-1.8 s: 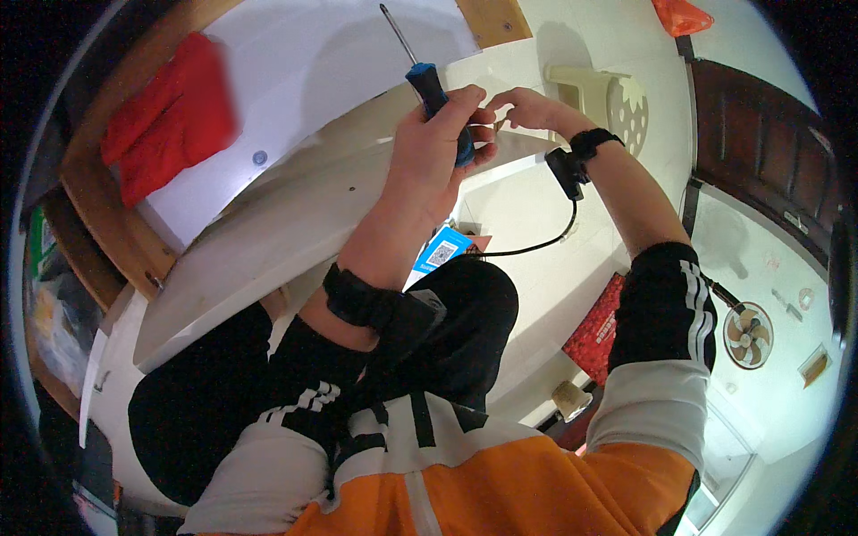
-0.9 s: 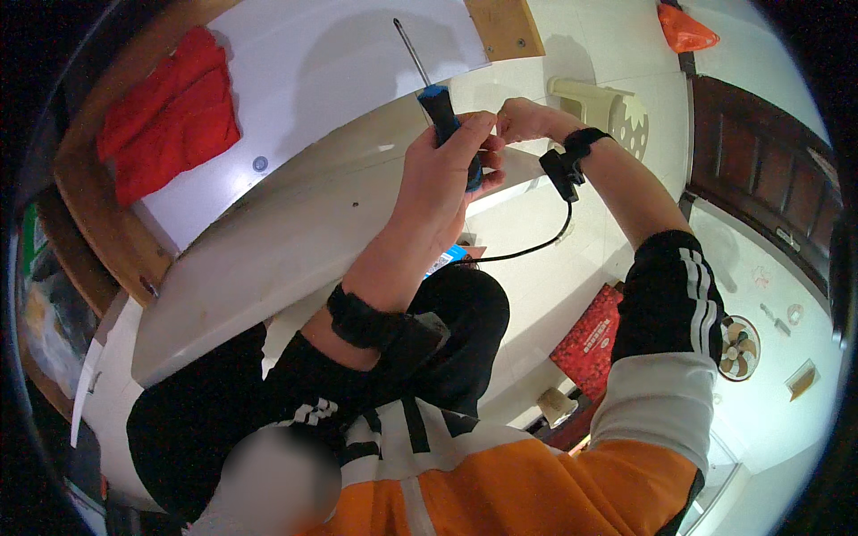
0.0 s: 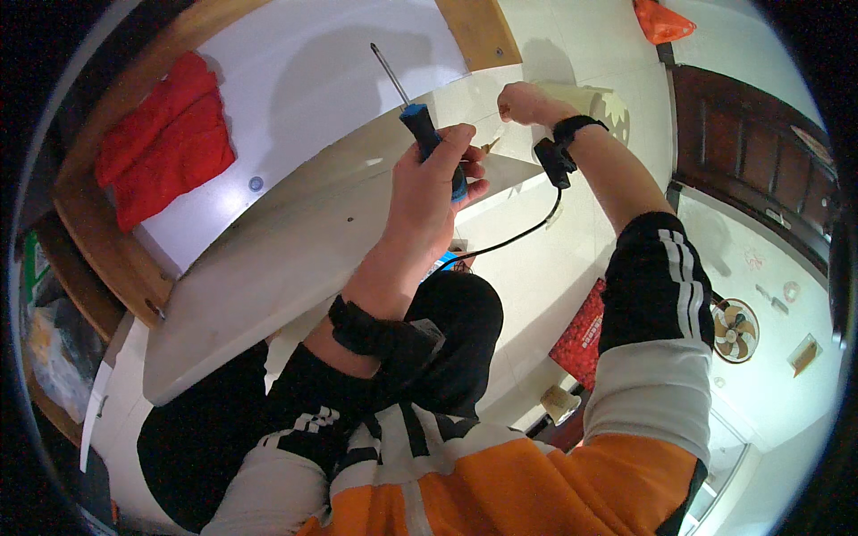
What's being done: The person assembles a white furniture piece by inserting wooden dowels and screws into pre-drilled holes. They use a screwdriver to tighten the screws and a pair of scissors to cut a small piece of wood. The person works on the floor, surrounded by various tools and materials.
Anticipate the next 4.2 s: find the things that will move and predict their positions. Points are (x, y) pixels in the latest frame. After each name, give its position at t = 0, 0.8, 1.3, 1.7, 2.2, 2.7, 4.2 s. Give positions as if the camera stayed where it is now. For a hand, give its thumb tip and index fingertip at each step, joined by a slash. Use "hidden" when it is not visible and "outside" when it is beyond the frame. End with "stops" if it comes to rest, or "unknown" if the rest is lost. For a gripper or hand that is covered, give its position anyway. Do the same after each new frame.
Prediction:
blue and black screwdriver: (417, 119) (416, 117) (406, 119) (379, 127) (383, 124) (382, 119) (455, 106)
left hand: (464, 130)/(472, 134) (460, 126)/(470, 131) (451, 125)/(461, 128) (423, 123)/(439, 122) (426, 122)/(439, 123) (426, 116)/(439, 120) (475, 119)/(479, 130)
right hand: (509, 116)/(507, 115) (490, 150)/(495, 146) (485, 123)/(483, 124) (456, 142)/(456, 139) (476, 137)/(474, 133) (487, 153)/(489, 146) (518, 123)/(516, 126)

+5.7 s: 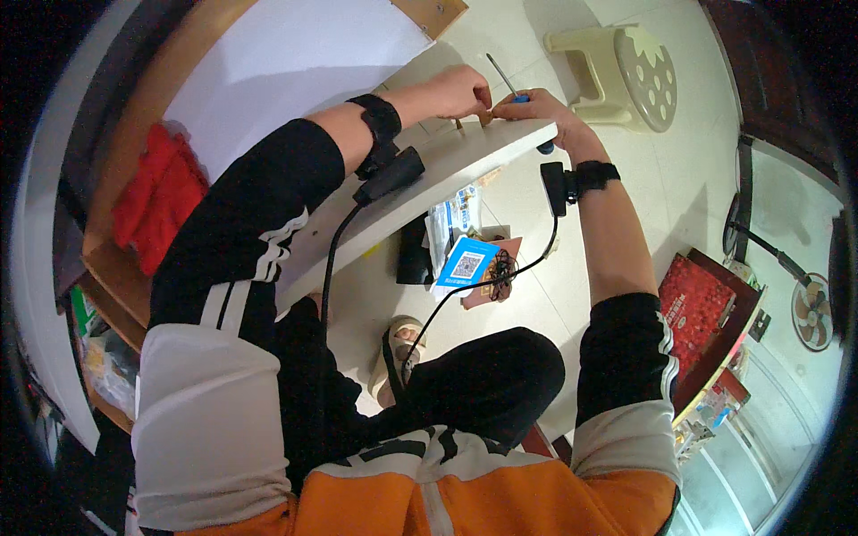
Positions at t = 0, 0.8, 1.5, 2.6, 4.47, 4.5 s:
blue and black screwdriver: (520, 99) (521, 100) (520, 104) (521, 104) (549, 151) (548, 151)
left hand: (483, 111)/(484, 107) (491, 116)/(485, 111) (466, 126)/(466, 119) (464, 121)/(466, 118) (474, 102)/(472, 108) (472, 96)/(469, 103)
right hand: (496, 109)/(495, 114) (497, 109)/(496, 114) (499, 124)/(494, 124) (498, 112)/(495, 116) (525, 141)/(520, 119) (525, 141)/(519, 119)

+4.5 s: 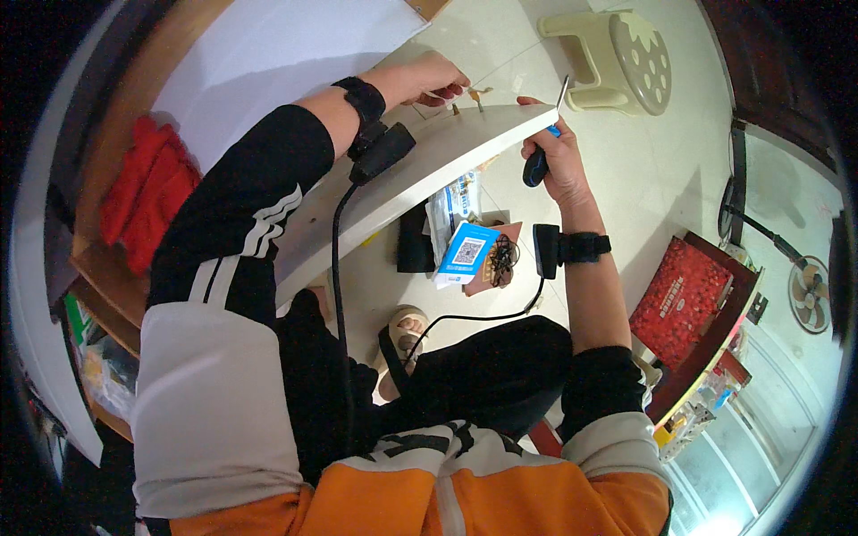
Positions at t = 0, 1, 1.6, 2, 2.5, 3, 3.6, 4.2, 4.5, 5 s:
blue and black screwdriver: (550, 133) (588, 129) (585, 153) (542, 160) (513, 166) (502, 171) (485, 183) stops
white drawer front panel: (395, 181) (418, 168) (385, 178) (379, 180) (372, 183) (372, 183) (372, 183) (401, 178) stops
left hand: (469, 81)/(466, 88) (452, 112)/(443, 114) (485, 70)/(476, 76) (703, 440)/(664, 428) (687, 523)/(673, 504) (729, 27)/(733, 41) (500, 58)/(511, 67) (454, 115)/(457, 115) (455, 119)/(451, 119) (450, 110)/(450, 113)
right hand: (525, 124)/(518, 103) (525, 129)/(516, 105) (532, 124)/(529, 116) (486, 152)/(487, 153) (476, 156)/(480, 154) (474, 164)/(482, 159) (488, 152)/(497, 140) (508, 99)/(483, 107) (501, 95)/(481, 107) (471, 103)/(464, 107)

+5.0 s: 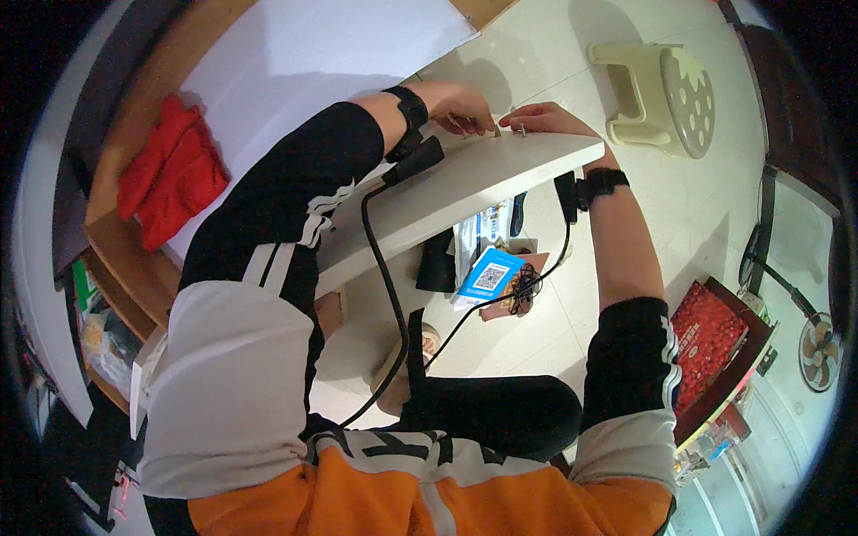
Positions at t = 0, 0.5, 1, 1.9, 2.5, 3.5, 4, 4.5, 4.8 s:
left hand: (490, 128)/(490, 131) (490, 135)/(489, 136) (495, 141)/(491, 141) stops
right hand: (513, 124)/(505, 127) (503, 135)/(503, 133) (503, 142)/(504, 139) (502, 130)/(497, 133) (616, 134)/(578, 154) (605, 135)/(577, 158) stops

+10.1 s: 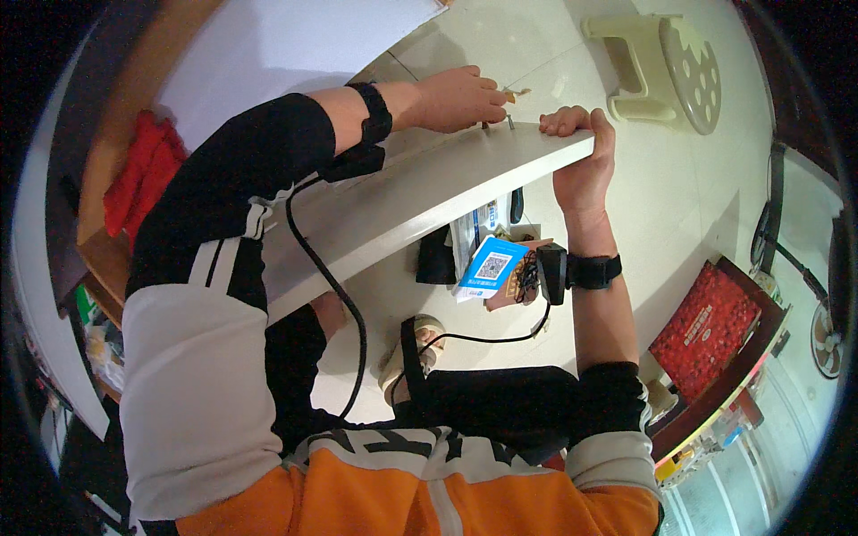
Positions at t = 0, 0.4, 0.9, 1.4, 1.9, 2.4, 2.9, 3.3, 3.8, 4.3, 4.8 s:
left hand: (479, 121)/(488, 117) (478, 130)/(483, 125) (475, 127)/(482, 120) (480, 124)/(476, 118) (483, 122)/(474, 129) (484, 128)/(473, 133) (507, 116)/(494, 119) (476, 120)/(476, 125) (480, 125)/(486, 131) (484, 124)/(485, 130) (487, 125)/(485, 133)
right hand: (600, 112)/(567, 130) (600, 109)/(566, 129) (598, 110)/(564, 129) (601, 113)/(564, 129) (599, 113)/(568, 131) (599, 113)/(566, 132) (599, 113)/(564, 130) (533, 87)/(520, 104) (496, 118)/(495, 119) (495, 124)/(494, 125) (494, 131)/(496, 132)

